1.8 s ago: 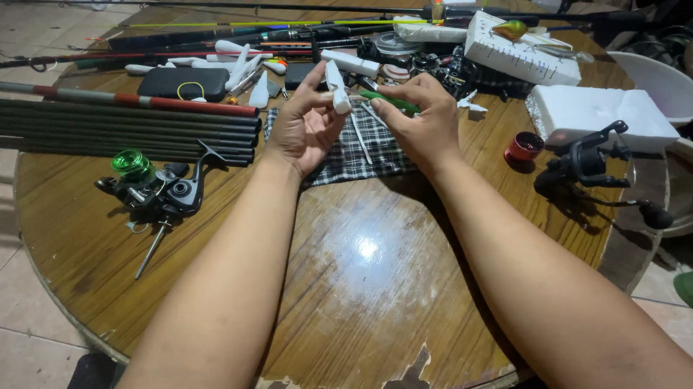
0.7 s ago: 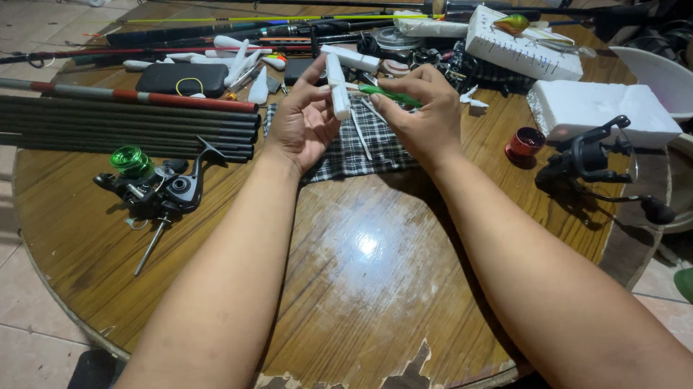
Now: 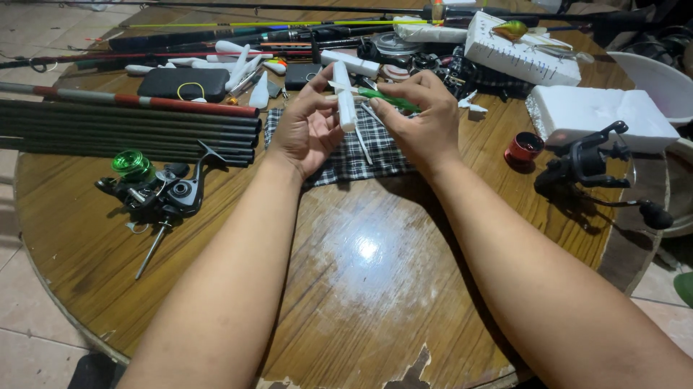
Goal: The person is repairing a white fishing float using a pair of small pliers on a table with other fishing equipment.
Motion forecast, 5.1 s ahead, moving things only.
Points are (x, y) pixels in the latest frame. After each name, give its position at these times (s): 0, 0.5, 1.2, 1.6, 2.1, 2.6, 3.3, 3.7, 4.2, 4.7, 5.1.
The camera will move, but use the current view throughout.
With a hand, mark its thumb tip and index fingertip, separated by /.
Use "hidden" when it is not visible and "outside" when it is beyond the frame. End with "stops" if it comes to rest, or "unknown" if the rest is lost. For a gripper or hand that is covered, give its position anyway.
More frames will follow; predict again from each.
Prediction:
white foam stick: (344, 96) (352, 100) (343, 101) (345, 105) (349, 111) (349, 114) (346, 111) (342, 105) (335, 97) stops
green utility knife: (383, 98) (385, 98) (386, 95) (389, 93) (393, 95) (398, 94) (408, 86) (407, 83) (414, 75) (402, 77) (396, 84)
left hand: (335, 100)/(337, 66) (345, 103)/(346, 70) (338, 96)/(340, 68) (339, 102)/(345, 71) (343, 108)/(348, 79) (343, 108)/(349, 82) (341, 106)/(350, 76) (339, 100)/(342, 80) stops
right hand: (376, 99)/(380, 85) (376, 98)/(381, 86) (378, 95)/(381, 82) (379, 94)/(384, 82) (382, 96)/(388, 84) (387, 94)/(393, 81) (398, 87)/(405, 74) (402, 92)/(408, 88) (411, 83)/(407, 88) (398, 90)/(393, 98) (385, 88)/(387, 107)

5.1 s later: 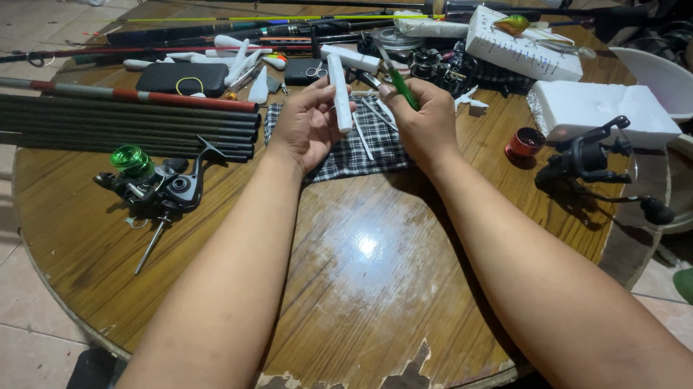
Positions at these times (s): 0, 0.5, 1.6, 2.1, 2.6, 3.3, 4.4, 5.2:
white foam stick: (339, 93) (343, 91) (341, 89) (335, 84) (329, 82) (333, 79) (331, 81) (336, 85)
green utility knife: (397, 81) (385, 89) (379, 100) (378, 96) (367, 111) stops
left hand: (334, 90)/(340, 76) (340, 82)/(341, 77) (337, 84)/(337, 74) (329, 80)/(328, 75) (321, 76)/(320, 75) (328, 79)/(329, 67) (325, 82)/(325, 73) (330, 88)/(331, 73)
right hand: (386, 86)/(388, 104) (376, 91)/(379, 108) (374, 103)/(377, 110) (376, 95)/(382, 110) (363, 107)/(372, 125) (360, 110)/(374, 126) (365, 112)/(379, 127) (365, 113)/(377, 127)

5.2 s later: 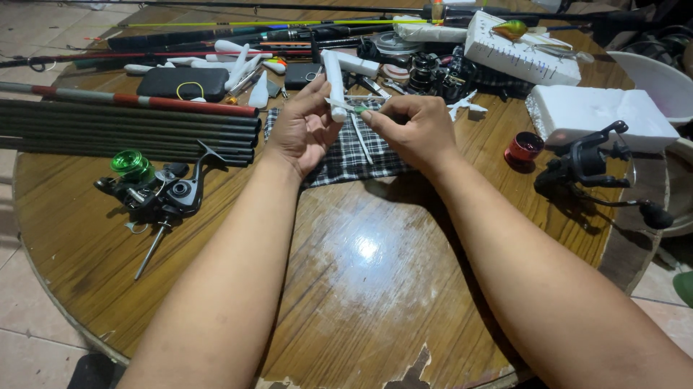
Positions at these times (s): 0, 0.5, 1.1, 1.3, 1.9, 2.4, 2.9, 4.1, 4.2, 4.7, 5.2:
white foam stick: (335, 86) (338, 88) (339, 85) (337, 84) (338, 82) (337, 80) (340, 82) (353, 94) stops
green utility knife: (367, 110) (367, 109) (366, 109) (370, 105) (370, 103) (372, 98) (375, 97) (380, 94) (380, 94) (385, 94) (387, 88)
left hand: (328, 89)/(329, 74) (330, 90)/(335, 74) (334, 88)/(337, 70) (330, 87)/(336, 69) (331, 88)/(334, 67) (330, 84)/(336, 65) (335, 87)/(342, 64) (346, 96)/(351, 78) stops
right hand: (364, 114)/(376, 128) (365, 113)/(377, 127) (362, 111)/(372, 122) (366, 108)/(376, 122) (367, 106)/(379, 119) (367, 102)/(378, 112) (370, 98)/(380, 108) (376, 95)/(385, 102) (377, 95)/(385, 103) (380, 95)/(388, 104) (382, 89)/(391, 97)

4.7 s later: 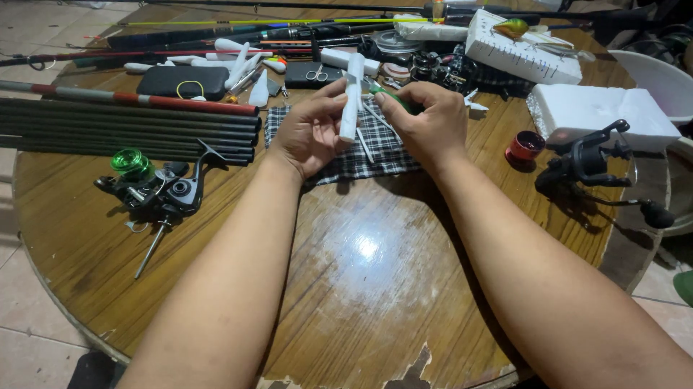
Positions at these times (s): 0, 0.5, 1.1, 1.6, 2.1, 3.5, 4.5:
white foam stick: (352, 97) (349, 96) (353, 101) (355, 106) (356, 109) (332, 77) (338, 84)
left hand: (345, 97)/(351, 81) (342, 96)/(352, 76) (348, 101)/(363, 80) (350, 103)/(367, 80) (351, 108)/(370, 85) (327, 80)/(327, 68) (334, 94)/(338, 73)
right hand: (380, 95)/(388, 104) (382, 90)/(392, 97) (381, 86)/(393, 100) (386, 82)/(395, 95) (389, 84)/(397, 99) (373, 94)/(383, 104) (375, 100)/(381, 112)

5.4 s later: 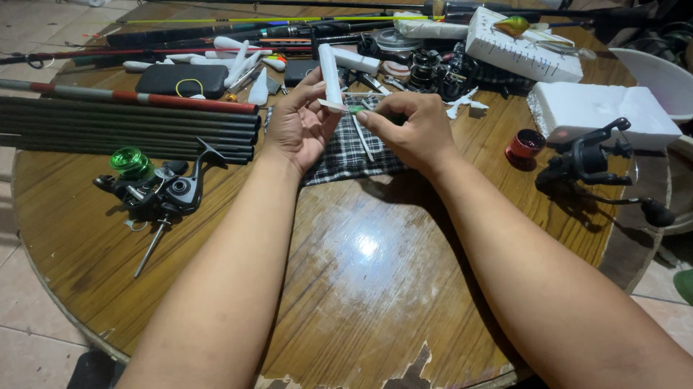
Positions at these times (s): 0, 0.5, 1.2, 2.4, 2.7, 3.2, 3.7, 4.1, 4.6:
white foam stick: (330, 79) (330, 77) (331, 75) (342, 84) (343, 82) (350, 83) (351, 85) (354, 90) (353, 94)
green utility knife: (364, 110) (362, 108) (366, 106) (367, 106) (368, 101) (373, 94) (379, 94) stops
left hand: (325, 85)/(327, 67) (324, 84)/(327, 64) (324, 82)/(330, 61) (335, 93)/(342, 70) (334, 93)/(342, 69) (343, 93)/(352, 68) (342, 94)/(350, 70) (348, 98)/(358, 83) (342, 103)/(352, 81)
right hand: (359, 114)/(370, 124) (357, 113)/(369, 120) (362, 108)/(376, 122) (364, 110)/(375, 122) (367, 105)/(378, 117) (369, 99)/(378, 111) (372, 96)/(381, 105) (374, 97)/(382, 107) (380, 95)/(387, 103)

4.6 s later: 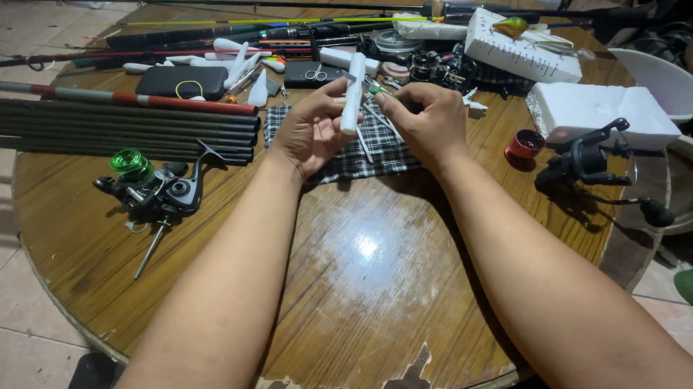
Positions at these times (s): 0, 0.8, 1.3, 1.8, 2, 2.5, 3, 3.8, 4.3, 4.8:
white foam stick: (353, 94) (356, 94) (361, 102) (358, 100) (361, 106) (355, 89) (346, 80) (335, 74) stops
green utility knife: (382, 93) (391, 83) (394, 81) (398, 83) (397, 84) (380, 91) (377, 91) (362, 105) stops
left hand: (342, 104)/(351, 81) (347, 100)/(360, 74) (354, 106)/(369, 80) (349, 106)/(364, 79) (350, 111)/(364, 85) (347, 97)/(350, 75) (341, 92)/(343, 67) (331, 85)/(336, 66) stops
right hand: (380, 96)/(387, 103) (387, 86)/(391, 97) (387, 83)/(392, 94) (394, 83)/(398, 98) (394, 83)/(396, 98) (378, 95)/(387, 108) (374, 94)/(382, 106) (358, 109)/(369, 117) stops

